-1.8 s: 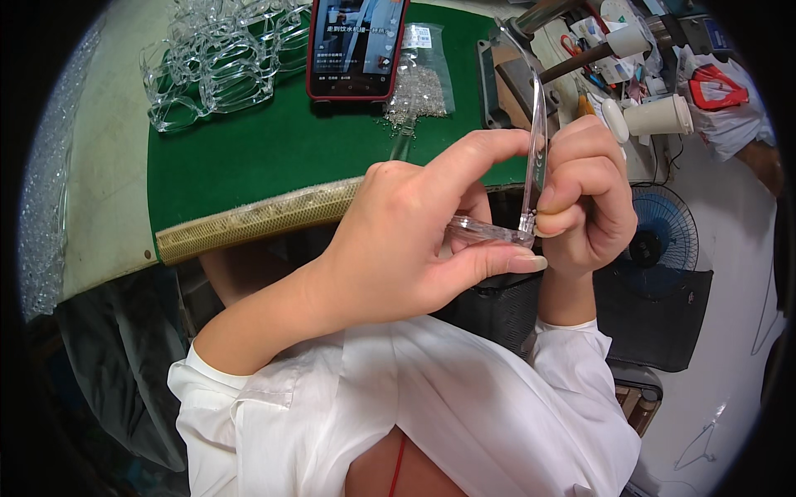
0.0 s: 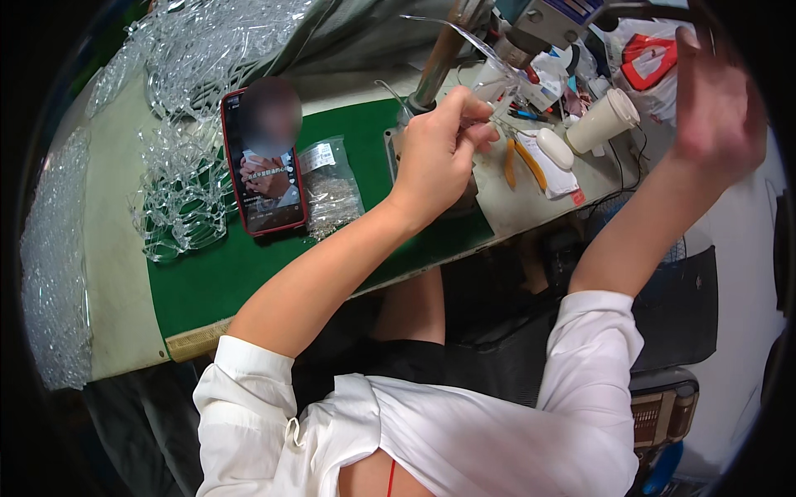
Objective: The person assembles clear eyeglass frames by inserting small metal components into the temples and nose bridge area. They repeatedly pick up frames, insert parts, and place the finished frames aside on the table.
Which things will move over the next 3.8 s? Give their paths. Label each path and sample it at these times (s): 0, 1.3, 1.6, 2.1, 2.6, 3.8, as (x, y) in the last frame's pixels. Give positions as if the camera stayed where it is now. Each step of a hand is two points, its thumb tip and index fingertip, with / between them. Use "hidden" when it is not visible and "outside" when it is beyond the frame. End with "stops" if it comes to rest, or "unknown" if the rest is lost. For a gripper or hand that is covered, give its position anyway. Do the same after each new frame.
clear eyeglass frame: (483, 89) (172, 341) (197, 334) (214, 326) (217, 322) (249, 336)
left hand: (480, 125)/(480, 117) (165, 339)/(167, 265) (207, 347)/(183, 255) (217, 351)/(185, 241) (213, 344)/(192, 243) (277, 395)/(225, 230)

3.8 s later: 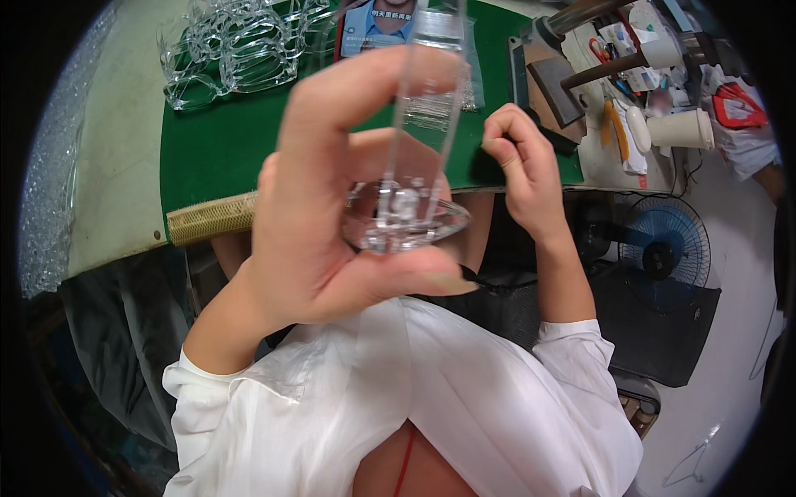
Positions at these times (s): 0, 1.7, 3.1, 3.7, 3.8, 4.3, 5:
clear eyeglass frame: (408, 205) (534, 205) (537, 194) (546, 203) (546, 195) (542, 192) (593, 116)
left hand: (464, 328)/(377, 28) (562, 248)/(542, 120) (573, 233)/(540, 114) (578, 250)/(558, 124) (591, 239)/(560, 124) (587, 225)/(557, 121) (606, 158)/(601, 87)
right hand: (491, 140)/(493, 144) (552, 200)/(571, 169) (564, 198)/(573, 158) (582, 228)/(596, 149) (603, 286)/(592, 153) (616, 319)/(579, 148) (617, 134)/(602, 110)

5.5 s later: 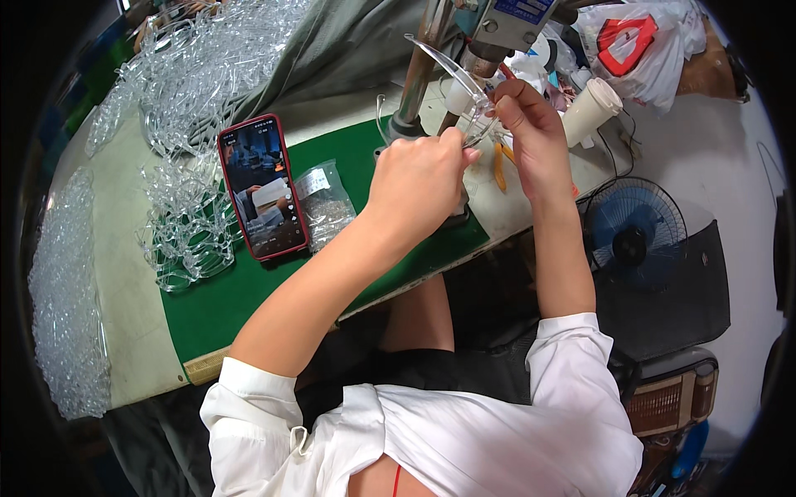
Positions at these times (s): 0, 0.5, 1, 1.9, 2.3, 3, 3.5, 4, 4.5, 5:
clear eyeglass frame: (470, 112) (466, 109) (367, 164) (137, 328) stops
clear eyeglass frame: (197, 263) (197, 263) (197, 263) (197, 250) (169, 278) (228, 380) (250, 349) (252, 348) (253, 348) (348, 326)
left hand: (470, 153)/(447, 155) (471, 141)/(451, 150) (363, 195)/(364, 174) (198, 247)/(189, 243) (131, 265)/(137, 240) (251, 399)/(212, 299) (283, 366)/(222, 266) unknown

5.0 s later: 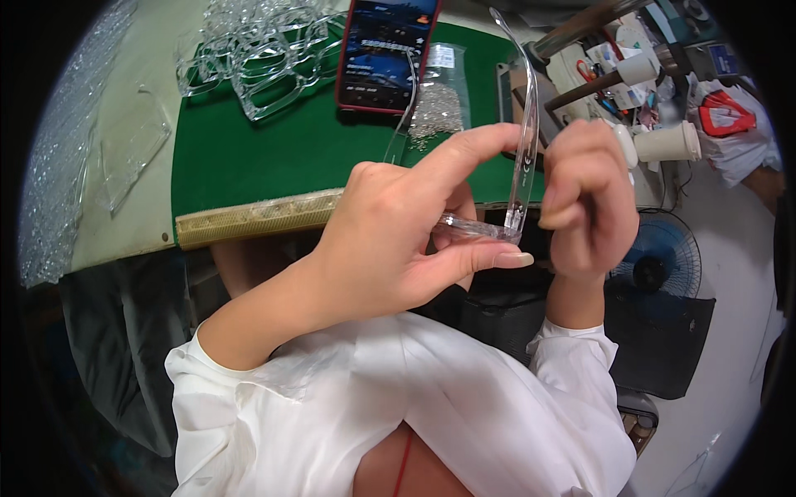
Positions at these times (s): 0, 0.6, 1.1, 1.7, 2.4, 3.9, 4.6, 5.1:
clear eyeglass frame: (479, 219) (498, 222) (500, 221) (501, 216) (576, 131) (583, 117) (169, 217) (255, 197)
left hand: (490, 257)/(497, 135) (504, 255)/(519, 144) (506, 258)/(517, 147) (517, 254)/(520, 142) (560, 160)/(578, 72) (544, 177)/(581, 117) (98, 204)/(137, 124) (257, 197)/(259, 91)
right hand: (535, 190)/(541, 179) (527, 219)/(545, 193) (531, 211)/(545, 190) (530, 212)/(545, 190) (619, 158)/(590, 105) unknown

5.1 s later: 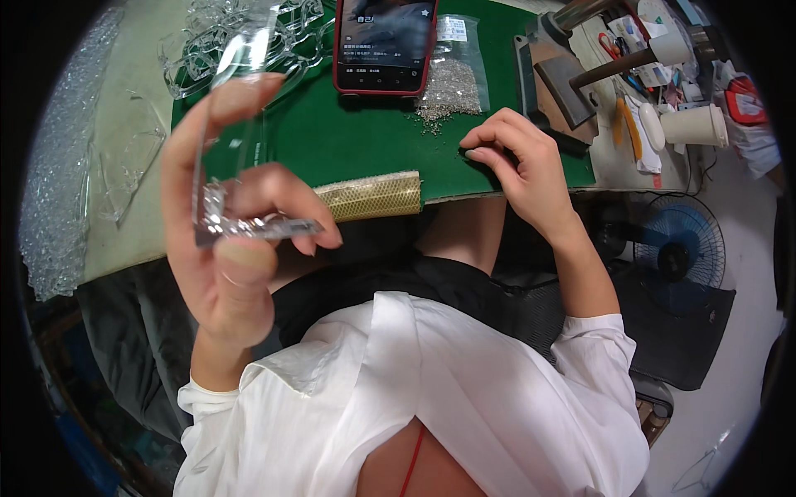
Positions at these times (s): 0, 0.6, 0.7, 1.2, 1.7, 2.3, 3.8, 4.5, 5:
clear eyeglass frame: (243, 211) (313, 266) (321, 268) (317, 275) (324, 289) (531, 227) (545, 225) (553, 225) (574, 214)
left hand: (213, 250)/(236, 91) (344, 357)/(289, 131) (359, 363)/(293, 133) (363, 365)/(291, 135) (379, 390)/(305, 129) (553, 257)/(548, 114) (565, 266)/(557, 121) (575, 259)/(558, 126) (590, 253)/(552, 99)
right hand: (479, 152)/(476, 143) (468, 140)/(476, 137) (475, 146)/(479, 145) (467, 158)/(475, 151) (462, 149)/(474, 150) (558, 225)/(576, 183) (559, 208)/(577, 183) (555, 222)/(578, 187) (594, 227)/(588, 162)

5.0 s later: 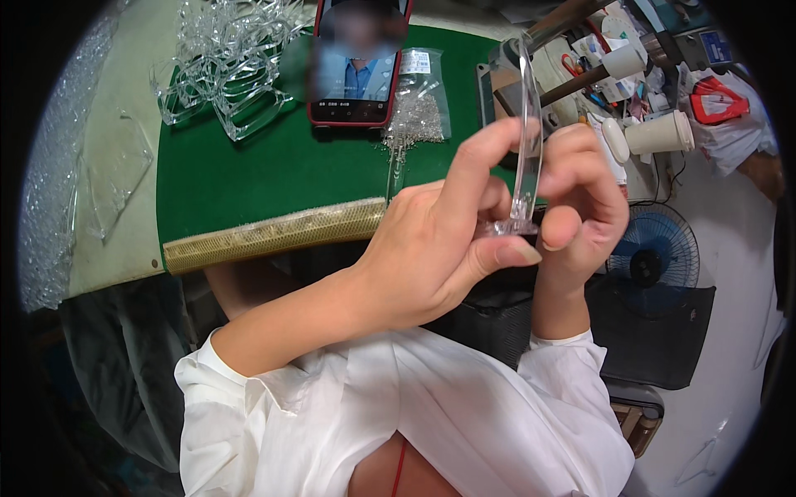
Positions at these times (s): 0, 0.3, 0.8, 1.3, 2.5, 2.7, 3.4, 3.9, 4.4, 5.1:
clear eyeglass frame: (507, 219) (568, 148) (620, 80) (617, 79) (115, 182) stops
clear eyeglass frame: (259, 103) (259, 103) (259, 103) (259, 103) (259, 103) (252, 75) (142, 84) (184, 239) (300, 231) (301, 228)
left hand: (537, 256)/(501, 122) (550, 184)/(546, 132) (592, 113)/(569, 105) (595, 106)/(574, 104) (140, 183)/(161, 182) (294, 83)/(281, 70) (148, 19)/(157, 24) (122, 240)/(162, 159) (351, 262)/(306, 143) (351, 261)/(284, 133)
right hand: (539, 233)/(535, 176) (583, 159)/(560, 135) (631, 82)/(631, 81) unknown

